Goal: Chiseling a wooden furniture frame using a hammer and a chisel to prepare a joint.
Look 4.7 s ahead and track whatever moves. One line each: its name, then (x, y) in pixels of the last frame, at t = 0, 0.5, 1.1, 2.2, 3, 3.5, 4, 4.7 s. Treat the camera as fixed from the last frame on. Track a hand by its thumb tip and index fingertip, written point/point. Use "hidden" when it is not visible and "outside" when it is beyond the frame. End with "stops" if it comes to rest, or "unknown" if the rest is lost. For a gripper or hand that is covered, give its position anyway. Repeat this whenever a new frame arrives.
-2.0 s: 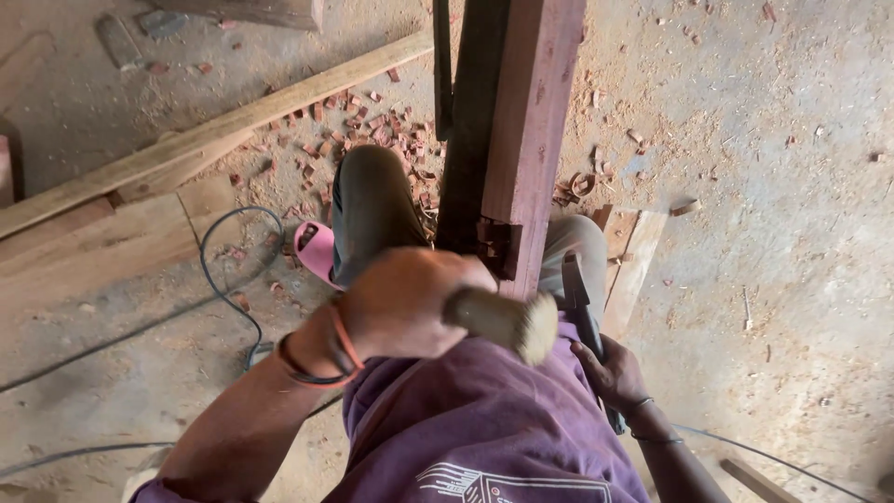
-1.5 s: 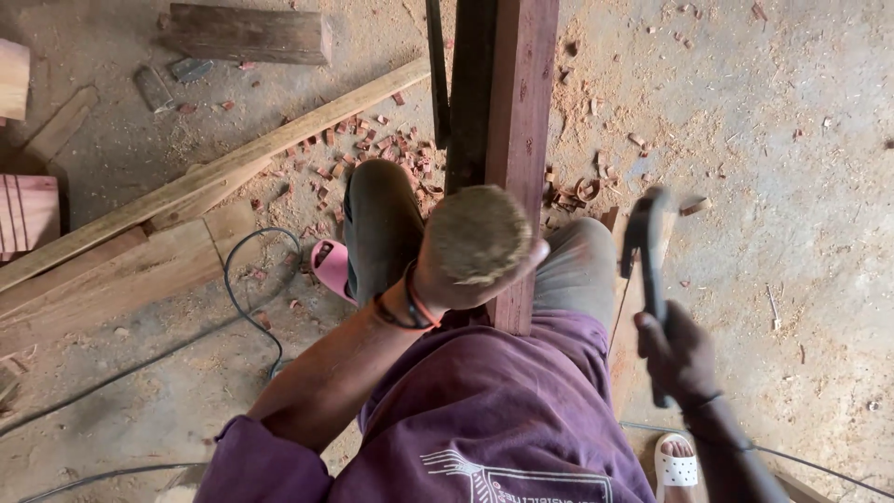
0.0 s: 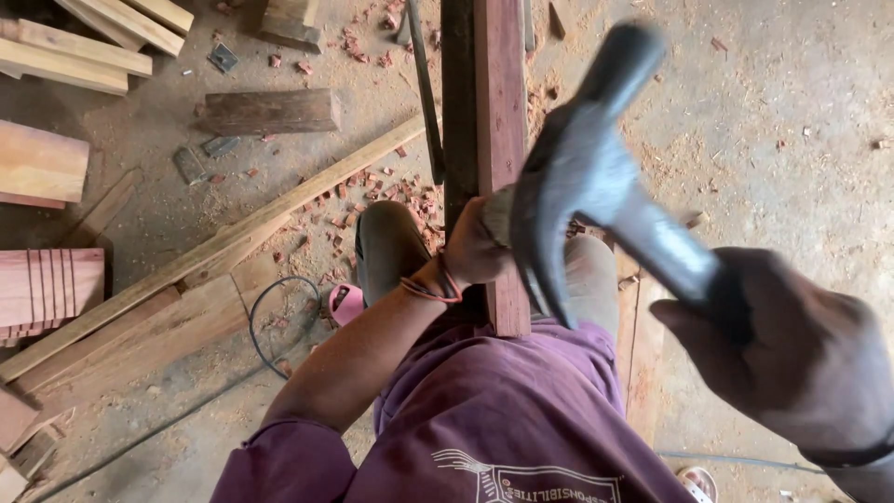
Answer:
claw hammer: (650, 235) (730, 222) (723, 246) (614, 314) (580, 303) (586, 306) (587, 308) (579, 305)
wooden-handled chisel: (497, 219) (486, 270) (533, 254) (334, 325) (377, 341) (373, 344) (375, 348) (377, 351)
left hand: (540, 251)/(535, 237) (520, 304)/(503, 242) (547, 275)/(537, 253) (350, 326)/(343, 312) (388, 356)/(382, 321) (387, 355)/(383, 325) (388, 363)/(381, 331) (389, 365)/(385, 333)
right hand: (661, 311)/(713, 270) (714, 312)/(739, 296) (707, 333)/(730, 300) (597, 326)/(613, 340) (562, 314)/(576, 320) stops

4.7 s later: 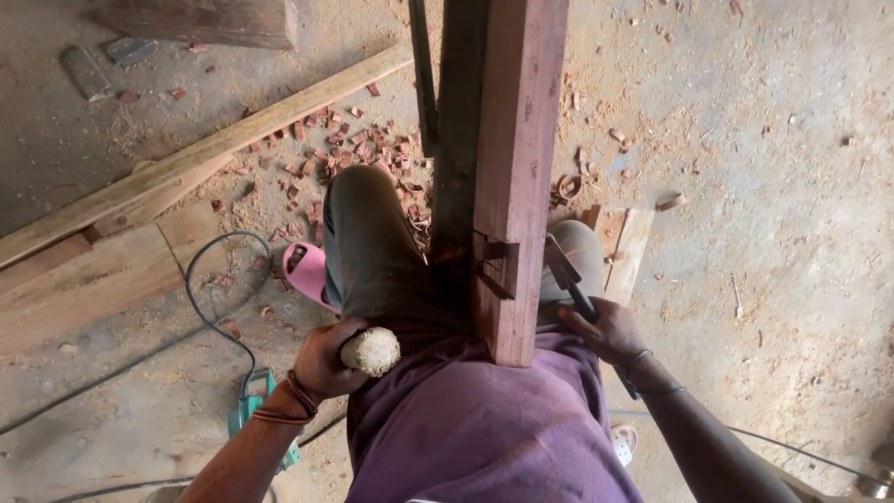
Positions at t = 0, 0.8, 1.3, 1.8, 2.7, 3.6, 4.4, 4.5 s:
claw hammer: (581, 300) (579, 296) (579, 294) (610, 276) (755, 306) (744, 360) (700, 362) (733, 367)
wooden-handled chisel: (360, 352) (362, 349) (366, 347) (343, 347) (549, 251) (554, 276) (489, 254) (496, 266)
left hand: (374, 366)/(370, 331) (376, 361)/(370, 325) (376, 357)/(371, 320) (463, 321)/(436, 303) (598, 280)/(593, 265) (619, 359)/(625, 254) (503, 211)/(552, 241) (498, 210)/(582, 234)
right hand: (564, 313)/(573, 312) (562, 310)/(570, 313) (565, 308)/(574, 311) (599, 283)/(593, 302) (776, 389)/(814, 331) (767, 410)/(827, 339) (747, 419)/(797, 346) (762, 430)/(817, 351)

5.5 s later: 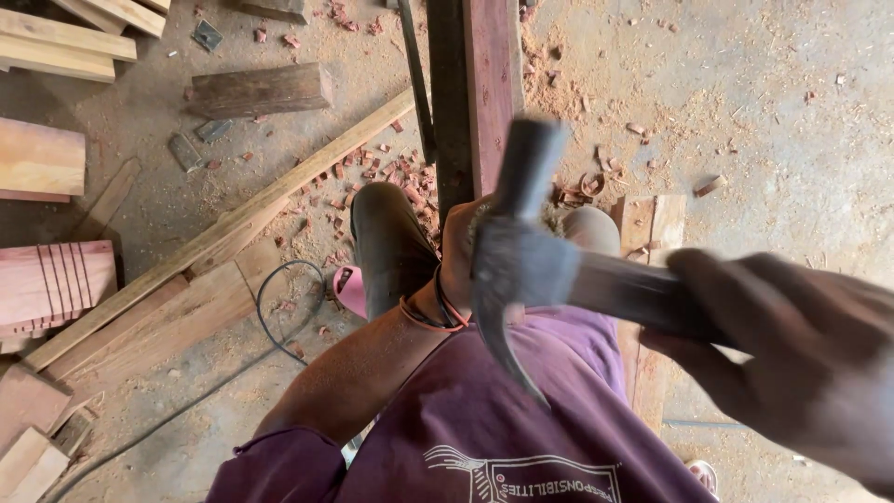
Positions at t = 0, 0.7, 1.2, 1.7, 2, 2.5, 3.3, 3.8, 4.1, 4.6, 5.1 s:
claw hammer: (608, 286) (592, 287) (621, 286) (656, 302) (624, 288) (658, 297) (673, 280) (593, 292) (702, 298) (597, 297) (658, 303)
wooden-handled chisel: (476, 235) (464, 247) (468, 242) (482, 242) (471, 241) (496, 245) (516, 246) (500, 258) (526, 257) (505, 268) (369, 281)
left hand: (539, 270)/(540, 207) (483, 246)/(518, 226) (512, 263)/(523, 221) (491, 236)/(522, 218) (522, 259)/(528, 229) (530, 286)/(528, 219) (546, 274)/(525, 201) (548, 272)/(547, 239) (549, 276)/(546, 237) (553, 287)/(546, 249) (433, 276)/(419, 264)
right hand: (663, 343)/(684, 266) (647, 337)/(667, 263) (660, 335)/(686, 258) (649, 325)/(676, 251) (651, 333)/(678, 252) (654, 326)/(687, 253) (642, 317)/(662, 252) (644, 325)/(663, 261) (668, 325)/(709, 265) (629, 331)/(658, 277) (644, 337)/(657, 325)

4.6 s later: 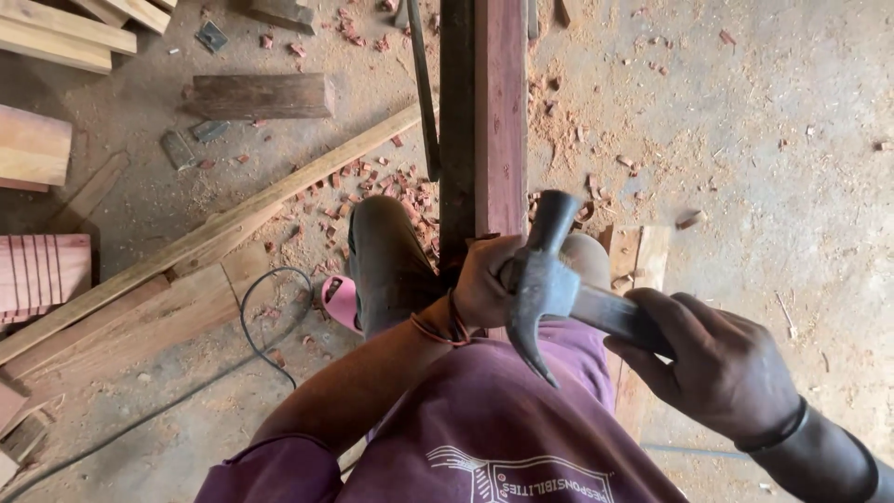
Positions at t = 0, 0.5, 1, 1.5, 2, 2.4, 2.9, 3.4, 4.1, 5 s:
claw hammer: (598, 307) (647, 319) (598, 338) (603, 339) (696, 262) (630, 297) (602, 293) (596, 289) (586, 288) (681, 266)
wooden-handled chisel: (510, 275) (379, 280) (277, 287) (436, 276) (511, 252) (496, 249) (495, 249) (491, 251) (489, 254) (498, 246)
left hand: (555, 296)/(550, 260) (443, 279)/(430, 267) (335, 282)/(326, 258) (480, 283)/(470, 259) (528, 288)/(532, 230) (529, 291)/(534, 229) (534, 290)/(536, 238) (531, 278)/(533, 240) (532, 273)/(536, 239) (526, 278)/(527, 231)
right hand: (627, 342)/(658, 291) (634, 351)/(646, 341) (599, 360)/(611, 351) (603, 354)/(617, 370) (704, 321)/(719, 281) (676, 351)/(695, 285) (656, 346)/(678, 290) (646, 350)/(671, 296) (634, 350)/(662, 297) (705, 348)/(734, 293)

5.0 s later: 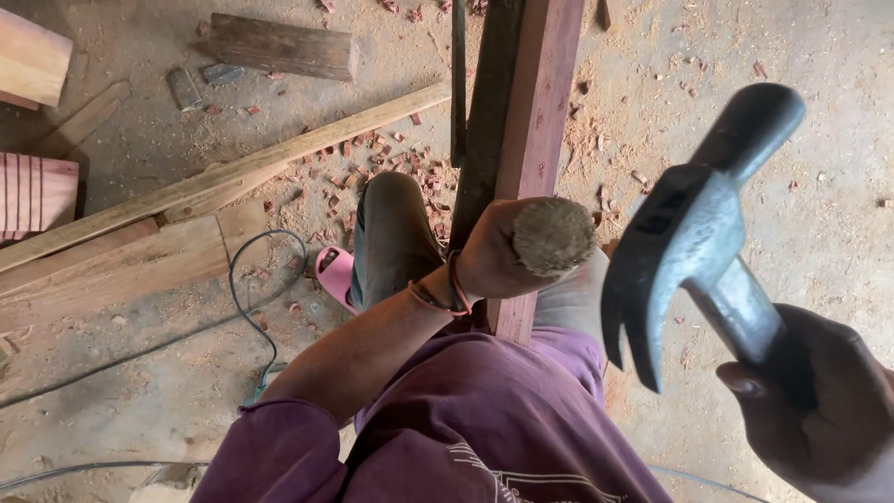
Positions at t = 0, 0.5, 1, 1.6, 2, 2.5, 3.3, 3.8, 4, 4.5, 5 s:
claw hammer: (719, 286) (678, 296) (632, 285) (635, 279) (731, 295) (612, 330) (598, 338) (593, 330) (595, 327) (690, 203) (566, 254)
wooden-handled chisel: (542, 239) (555, 234) (539, 234) (527, 222) (470, 316) (416, 261) (430, 224) (447, 209) (469, 226) (482, 228) hidden
left hand: (565, 275)/(575, 229) (581, 266)/(584, 234) (580, 260)/(582, 229) (563, 249)/(574, 224) (495, 315)/(496, 305) (443, 263)/(467, 246) (430, 236)/(433, 214) (505, 222)/(490, 197) (520, 250)/(513, 232) (527, 256)/(524, 240) (503, 219)/(513, 217)
right hand: (732, 368)/(768, 319) (694, 361)/(740, 319) (660, 351)/(695, 310) (662, 348)/(688, 303) (721, 362)/(747, 343) (603, 358)/(615, 372) (594, 359)/(600, 373) (585, 350)/(593, 362) (591, 348)/(599, 358) (688, 275)/(719, 249) (618, 322)/(652, 275)

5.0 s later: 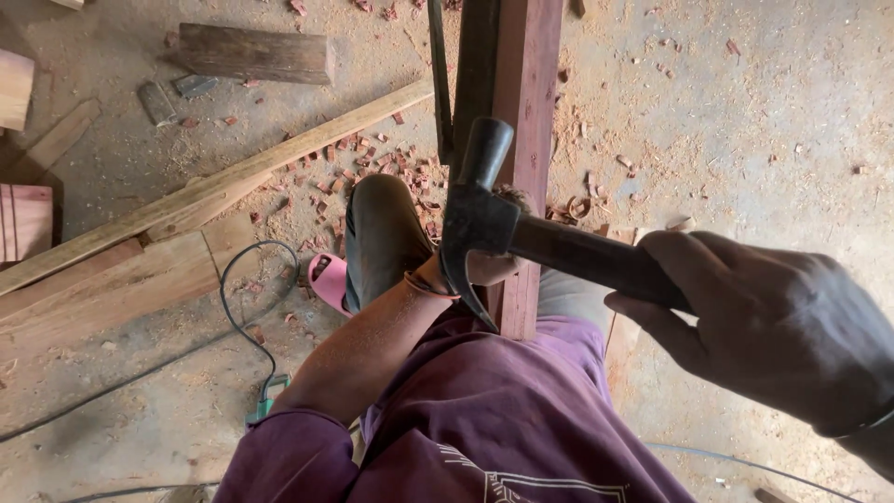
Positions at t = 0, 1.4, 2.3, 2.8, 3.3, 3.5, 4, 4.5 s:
claw hammer: (566, 249) (796, 226) (734, 216) (689, 223) (688, 241) (700, 246) (605, 265) (594, 269)
wooden-handled chisel: hidden (525, 230) (533, 227) (486, 215) (491, 233) (491, 235) (481, 242) (469, 250)
left hand: (496, 216)/(505, 213) (554, 258)/(562, 233) (566, 257)/(574, 225) (510, 244)/(517, 229) (525, 263)/(520, 226) (525, 265)/(523, 224) (542, 285)/(546, 239) (506, 242)/(517, 246)
right hand: (626, 315)/(656, 263) (694, 310)/(737, 259) (692, 312)/(750, 267) (707, 319)/(754, 276) (702, 321)/(750, 278) (717, 330)/(762, 292) (663, 341)/(697, 300) (646, 347)/(677, 311)

